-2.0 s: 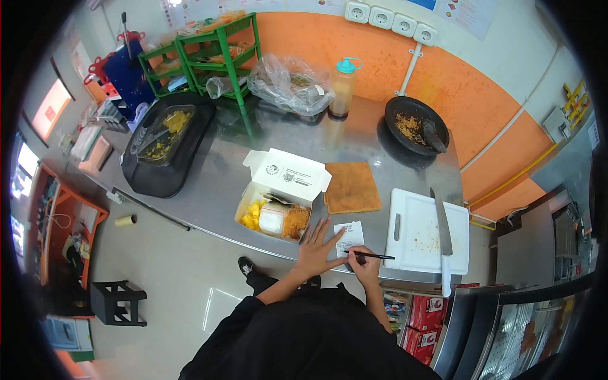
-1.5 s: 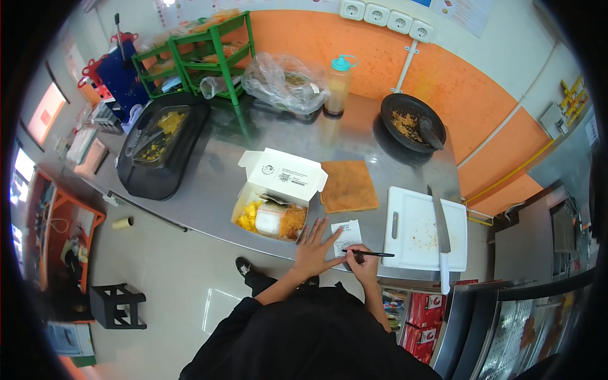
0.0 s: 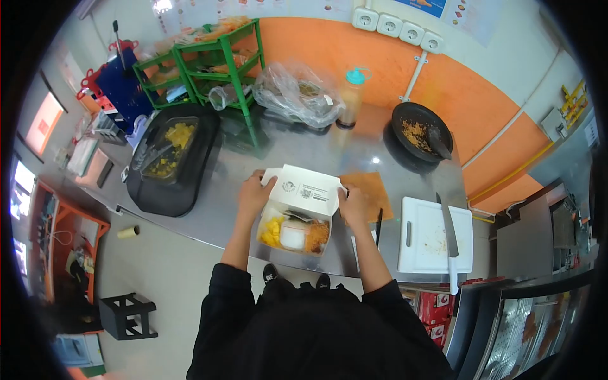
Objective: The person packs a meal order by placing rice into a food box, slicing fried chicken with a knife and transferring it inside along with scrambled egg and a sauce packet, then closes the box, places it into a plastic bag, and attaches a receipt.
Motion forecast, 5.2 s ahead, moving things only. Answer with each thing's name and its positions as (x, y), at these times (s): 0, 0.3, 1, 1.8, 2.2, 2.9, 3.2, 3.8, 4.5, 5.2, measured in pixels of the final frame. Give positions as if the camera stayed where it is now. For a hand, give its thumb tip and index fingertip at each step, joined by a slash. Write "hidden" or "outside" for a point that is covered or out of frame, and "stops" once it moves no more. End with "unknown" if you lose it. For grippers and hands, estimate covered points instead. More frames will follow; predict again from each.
orange Mang Katsu food box: (297, 218) (294, 221) (293, 222) (293, 224) (296, 220) (205, 272) (161, 299) (121, 284) (99, 188) (99, 162)
white paper receipt: (359, 251) (359, 251) (359, 251) (359, 251) (369, 246) (341, 233) (209, 215) (103, 166) (109, 164) (109, 164)
left hand: (266, 177)/(257, 170) (250, 212)/(248, 211) (258, 226)/(258, 213) (266, 239)/(263, 228) (290, 239)/(296, 214) (214, 286)/(192, 281) (167, 305)/(151, 306) (118, 285)/(112, 286) (96, 194)/(91, 185) (96, 170)/(94, 162)
right hand: (338, 185)/(345, 186) (341, 211)/(343, 208) (325, 230)/(331, 207) (318, 243)/(317, 228) (347, 239)/(348, 232) (329, 237)/(333, 232) (206, 211)/(208, 211) (100, 166)/(99, 165) (132, 135)/(135, 136) (136, 143)/(135, 145)

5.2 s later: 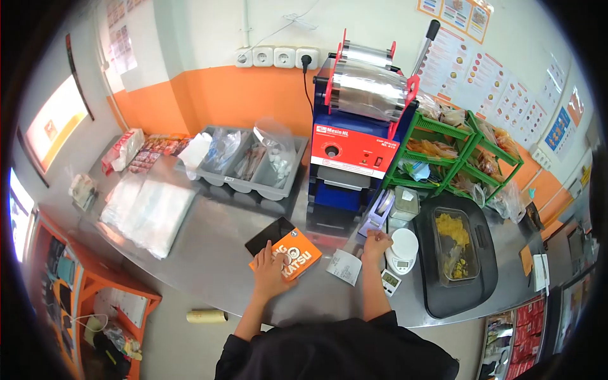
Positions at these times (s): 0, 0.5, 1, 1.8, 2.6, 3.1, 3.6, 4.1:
orange Mang Katsu food box: (287, 257) (286, 258) (288, 259) (294, 269) stops
white paper receipt: (344, 267) (344, 267) (344, 267) (343, 259) (295, 276) (295, 277) (298, 278) (290, 278)
left hand: (293, 277)/(283, 260) (291, 276)/(281, 263) (291, 276)/(281, 262) (300, 287)/(283, 265) (293, 278)/(283, 266) (292, 278)/(283, 266) (292, 279)/(283, 267) (234, 330)/(228, 324)
right hand: (371, 229)/(370, 232) (304, 266)/(309, 263) (298, 277)/(304, 276) (344, 259)/(352, 248) (375, 216)/(377, 218) (357, 241)/(359, 240) (301, 258)/(313, 254) (290, 276)/(294, 274)

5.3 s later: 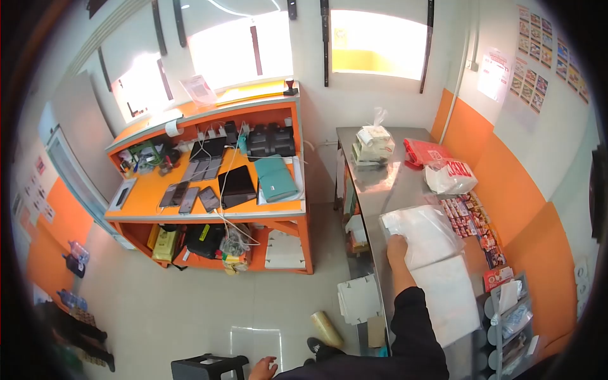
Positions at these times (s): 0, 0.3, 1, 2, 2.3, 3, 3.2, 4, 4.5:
clear plastic bag: (423, 235) (421, 233) (383, 221) (376, 367) outside outside outside outside outside
left hand: (275, 364)/(272, 356) (278, 345)/(274, 338) (281, 320)/(280, 313) (350, 363)/(347, 364) outside outside outside outside outside
right hand: (391, 239)/(394, 238) (398, 233)/(400, 233) (385, 202)/(387, 198) outside/(415, 377) outside outside outside outside outside

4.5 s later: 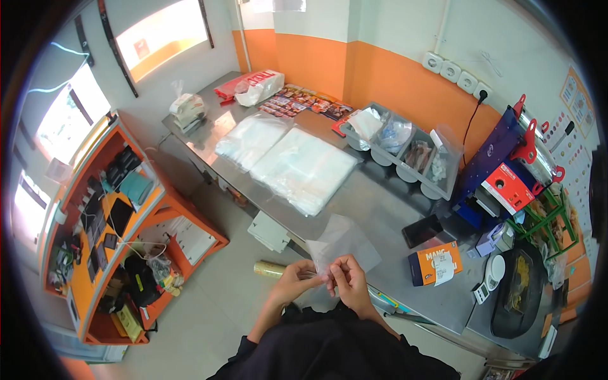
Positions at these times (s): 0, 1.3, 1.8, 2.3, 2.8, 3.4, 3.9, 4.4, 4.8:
orange Mang Katsu food box: (436, 264) (436, 264) (436, 264) (436, 264) (436, 264) (436, 264) (436, 264) (435, 265) (447, 259)
white paper receipt: (443, 268) (443, 268) (443, 268) (443, 268) (443, 268) (443, 268) (443, 268) (441, 268) (456, 260)
clear plastic bag: (340, 252) (316, 292) (318, 278) (316, 280) (294, 253) (320, 250) (379, 266) (383, 233) (381, 210)
left hand: (322, 277)/(315, 274) (303, 273)/(296, 273) (307, 275)/(299, 273) (310, 279)/(307, 274) (246, 251)/(238, 255) (265, 233)/(260, 235) (355, 273)/(355, 276) (349, 209)/(350, 216) (385, 174)/(393, 174)
right hand: (333, 266)/(333, 266) (346, 263)/(354, 253) (338, 263)/(340, 262) (319, 270)/(326, 262) (354, 238)/(360, 240) (378, 249)/(384, 242) (406, 271)/(415, 251) (449, 275)/(448, 239) (458, 277)/(454, 235)

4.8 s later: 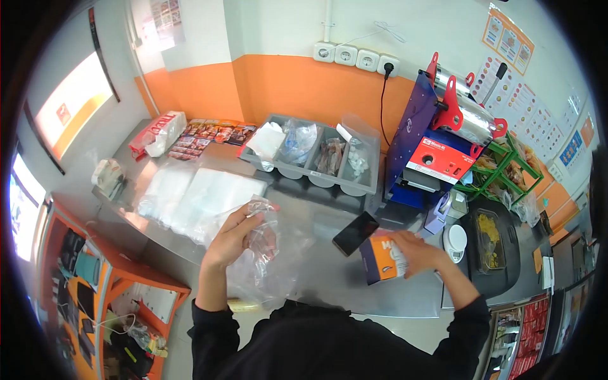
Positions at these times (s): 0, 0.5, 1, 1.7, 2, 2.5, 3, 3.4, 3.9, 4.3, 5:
orange Mang Katsu food box: (389, 256) (282, 255) (301, 255) (293, 254) (293, 251) (297, 253) (295, 253) (293, 254) (288, 260) (289, 260) (287, 250)
white paper receipt: (398, 256) (301, 249) (298, 252) (294, 255) (295, 252) (298, 250) (295, 252) (293, 255) hidden hidden (281, 245)
clear plastic bag: (268, 255) (316, 279) (291, 253) (288, 250) (290, 249) (294, 247) (292, 251) (290, 252) (281, 248) (285, 252) (280, 239)
left hand: (259, 216)/(273, 209) (247, 251)/(255, 239) (248, 260)/(249, 233) (227, 273)/(231, 259) (228, 267)/(240, 266) (226, 266)/(244, 261) (240, 275)/(242, 253) (241, 276)/(236, 248) (274, 267)/(273, 225) (288, 278)/(256, 241) (249, 282)/(239, 262)
right hand: (405, 276)/(385, 236) (315, 272)/(274, 222) (304, 270)/(280, 239) (342, 210)/(336, 181) (355, 209)/(347, 221) (354, 176)/(357, 174) (353, 178)/(353, 175) (345, 193)/(348, 193) (295, 242)/(289, 237) (289, 241)/(287, 234) (342, 142)/(339, 147)

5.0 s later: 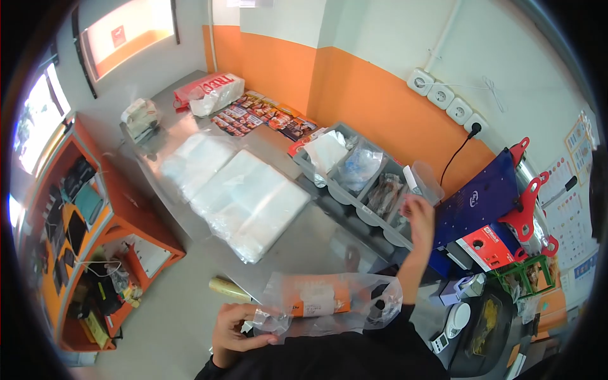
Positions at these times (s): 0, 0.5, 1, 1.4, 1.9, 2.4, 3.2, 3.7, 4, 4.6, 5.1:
orange Mang Katsu food box: (318, 297) (313, 295) (312, 308) (311, 320) (317, 317) (319, 318) (322, 293) (331, 302) (337, 289) (322, 277) (320, 286)
white paper receipt: (318, 298) (313, 298) (315, 317) (314, 324) (319, 321) (326, 322) hidden hidden hidden hidden hidden
clear plastic bag: (326, 304) (325, 301) (314, 300) (315, 305) (333, 312) (325, 310) (321, 299) (315, 336) (338, 285) (328, 286) (328, 284)
wrapped brown cutlery: hidden (389, 193) (316, 305) hidden hidden hidden hidden hidden hidden hidden hidden
left hand: (276, 336)/(271, 315) (273, 330)/(273, 310) (268, 289)/(263, 272) (282, 291)/(277, 271) (268, 316)/(263, 291) (306, 334)/(290, 287) (324, 297)/(330, 280) (336, 313)/(349, 307) (345, 288)/(356, 272) (323, 291)/(332, 280) (328, 296)/(333, 282)
right hand: (412, 197)/(406, 200) (392, 195)/(396, 195) (333, 305)/(334, 297) (312, 277)/(309, 273) (403, 292)/(402, 287) (335, 309)/(323, 299) (332, 336)/(337, 319) (342, 295)/(322, 278) (323, 319)/(340, 271) (300, 316)/(291, 306) (329, 315)/(335, 304)

